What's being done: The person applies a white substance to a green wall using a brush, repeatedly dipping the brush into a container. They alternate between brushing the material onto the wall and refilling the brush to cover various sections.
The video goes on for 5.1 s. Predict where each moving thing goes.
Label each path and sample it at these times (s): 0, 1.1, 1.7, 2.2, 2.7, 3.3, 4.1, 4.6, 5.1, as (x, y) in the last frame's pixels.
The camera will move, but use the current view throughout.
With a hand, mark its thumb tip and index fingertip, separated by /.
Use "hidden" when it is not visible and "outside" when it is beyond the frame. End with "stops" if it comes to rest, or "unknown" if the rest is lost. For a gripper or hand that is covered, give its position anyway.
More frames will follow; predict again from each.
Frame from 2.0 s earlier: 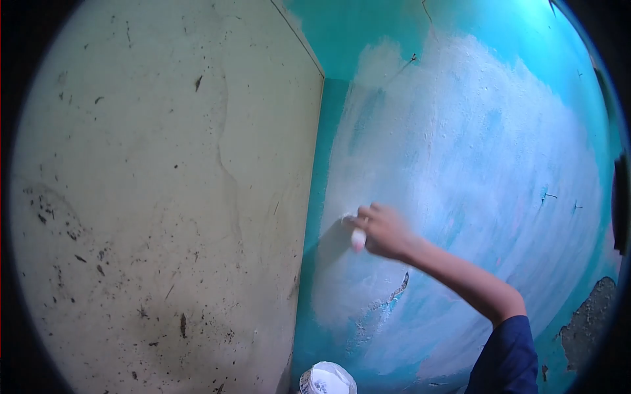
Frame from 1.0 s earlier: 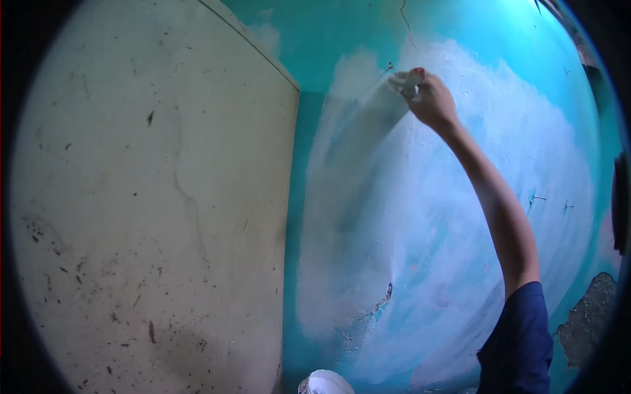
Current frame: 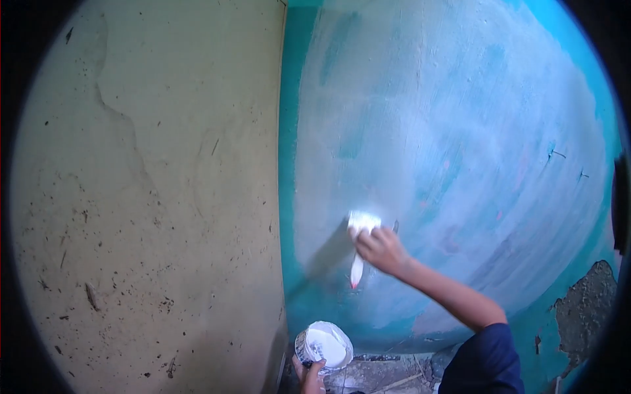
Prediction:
white paintbrush with red-tipped handle: (362, 239) (421, 325) (459, 315) (462, 320) (445, 343) (442, 306) (435, 123) (435, 80) outside
small round tub of white paint: (323, 348) (373, 334) (432, 339) (445, 342) (423, 337) (387, 324) (342, 319) (343, 315) (338, 312)
left hand: (321, 359)/(307, 344) (375, 364)/(346, 336) (443, 363)/(415, 344) (457, 360)/(434, 346) (437, 357)/(404, 349) (395, 349)/(360, 333) (346, 339)/(324, 323) (345, 337)/(323, 320) (343, 338)/(318, 321)
right hand: (367, 246)/(355, 229) (417, 325)/(419, 315) (459, 320)/(461, 310) (462, 324)/(464, 318) (447, 334)/(439, 337) (445, 303)/(440, 297) (445, 126)/(432, 117) (439, 81)/(430, 71) outside

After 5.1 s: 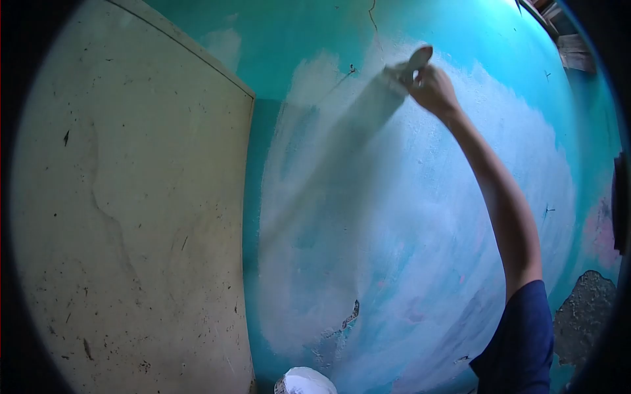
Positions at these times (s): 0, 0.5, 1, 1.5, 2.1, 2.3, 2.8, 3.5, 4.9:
white paintbrush with red-tipped handle: (405, 73) (354, 284) (349, 296) (373, 231) (339, 373) (360, 381) (397, 381) outside (421, 191)
small round tub of white paint: (305, 384) (304, 393) outside outside outside outside outside outside (320, 389)
left hand: outside/(286, 392) outside outside outside outside outside outside outside outside
right hand: (399, 74)/(403, 74) (362, 287)/(349, 279) (355, 300)/(343, 286) (379, 241)/(368, 221) (333, 376)/(330, 366) (355, 379)/(356, 371) (389, 379)/(391, 372) outside (425, 193)/(417, 181)

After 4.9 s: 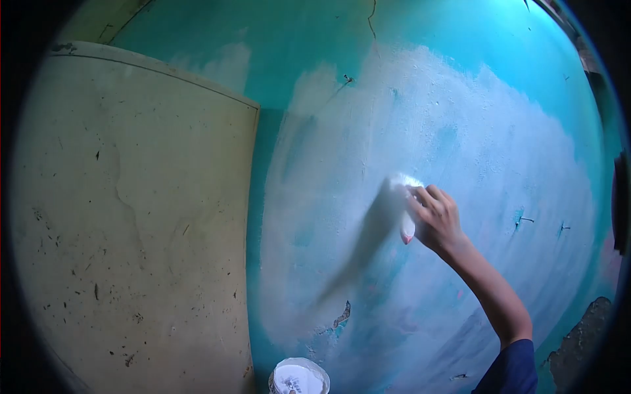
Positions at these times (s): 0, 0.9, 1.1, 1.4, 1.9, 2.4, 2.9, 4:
white paintbrush with red-tipped handle: (407, 199) (416, 143) (425, 99) (381, 253) (382, 146) (390, 140) (344, 298) (386, 229)
small round tub of white paint: (300, 380) (298, 380) (301, 381) (304, 389) outside outside outside outside
left hand: (292, 392)/(275, 385) (294, 392)/(276, 380) (298, 392)/(279, 382) outside/(281, 386) outside outside outside outside
right hand: (412, 201)/(404, 189) (410, 144)/(401, 140) (431, 104)/(421, 93) (389, 255)/(377, 245) (387, 152)/(380, 139) (388, 147)/(388, 144) (352, 301)/(341, 292) (392, 237)/(383, 221)

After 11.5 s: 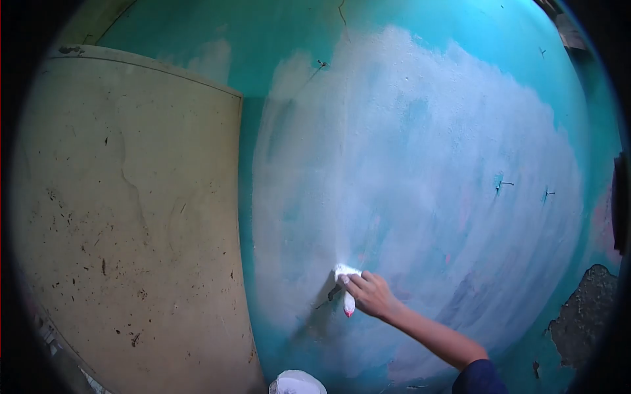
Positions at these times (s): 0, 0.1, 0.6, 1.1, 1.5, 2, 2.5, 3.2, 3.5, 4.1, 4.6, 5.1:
white paintbrush with red-tipped handle: (347, 285) (344, 298) (380, 355) (427, 356) (458, 349) (461, 346) (457, 352) (441, 374) (427, 388) (454, 280) (417, 185) (420, 153)
small round tub of white paint: (298, 386) (299, 386) (333, 364) (393, 357) (417, 363) (431, 369) (426, 372) (420, 374) (397, 377) (346, 362) (321, 355) (318, 355)
left hand: outside/(276, 391) outside/(279, 390) (329, 383)/(308, 366) (392, 376)/(369, 359) (422, 380)/(395, 368) (441, 384)/(412, 377) unknown
right hand: (352, 297)/(343, 284) (349, 306)/(344, 294) (376, 352)/(375, 349) (426, 353)/(424, 350) (457, 347)/(455, 344) (460, 349)/(462, 346) (457, 353)/(456, 348) (439, 366)/(436, 373) (428, 376)/(419, 382) (452, 285)/(457, 270) (418, 195)/(413, 182) (424, 163)/(418, 152)

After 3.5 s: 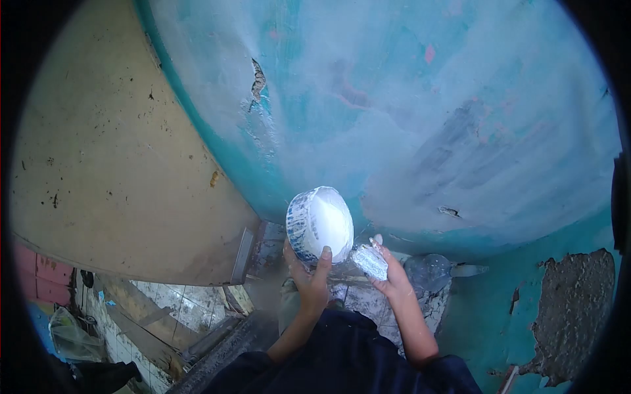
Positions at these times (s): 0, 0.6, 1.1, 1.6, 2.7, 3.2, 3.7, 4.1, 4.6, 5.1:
white paintbrush with red-tipped handle: (373, 258) (396, 59) outside hidden (287, 6) outside outside (278, 87) (274, 84) (279, 14)
small round tub of white paint: (319, 227) (248, 187) (219, 175) (218, 174) (216, 181) (209, 178) (220, 179) (215, 179) (219, 186) (221, 192)
left hand: (328, 250)/(297, 229) (240, 210)/(227, 189) (210, 191)/(206, 179) (209, 187)/(206, 174) (207, 191)/(207, 183) (200, 187)/(201, 178) (214, 195)/(210, 183) (204, 194)/(201, 180) (204, 202)/(203, 189) (203, 207)/(203, 192)
right hand: (379, 241)/(367, 243) (385, 66)/(407, 42) outside unknown

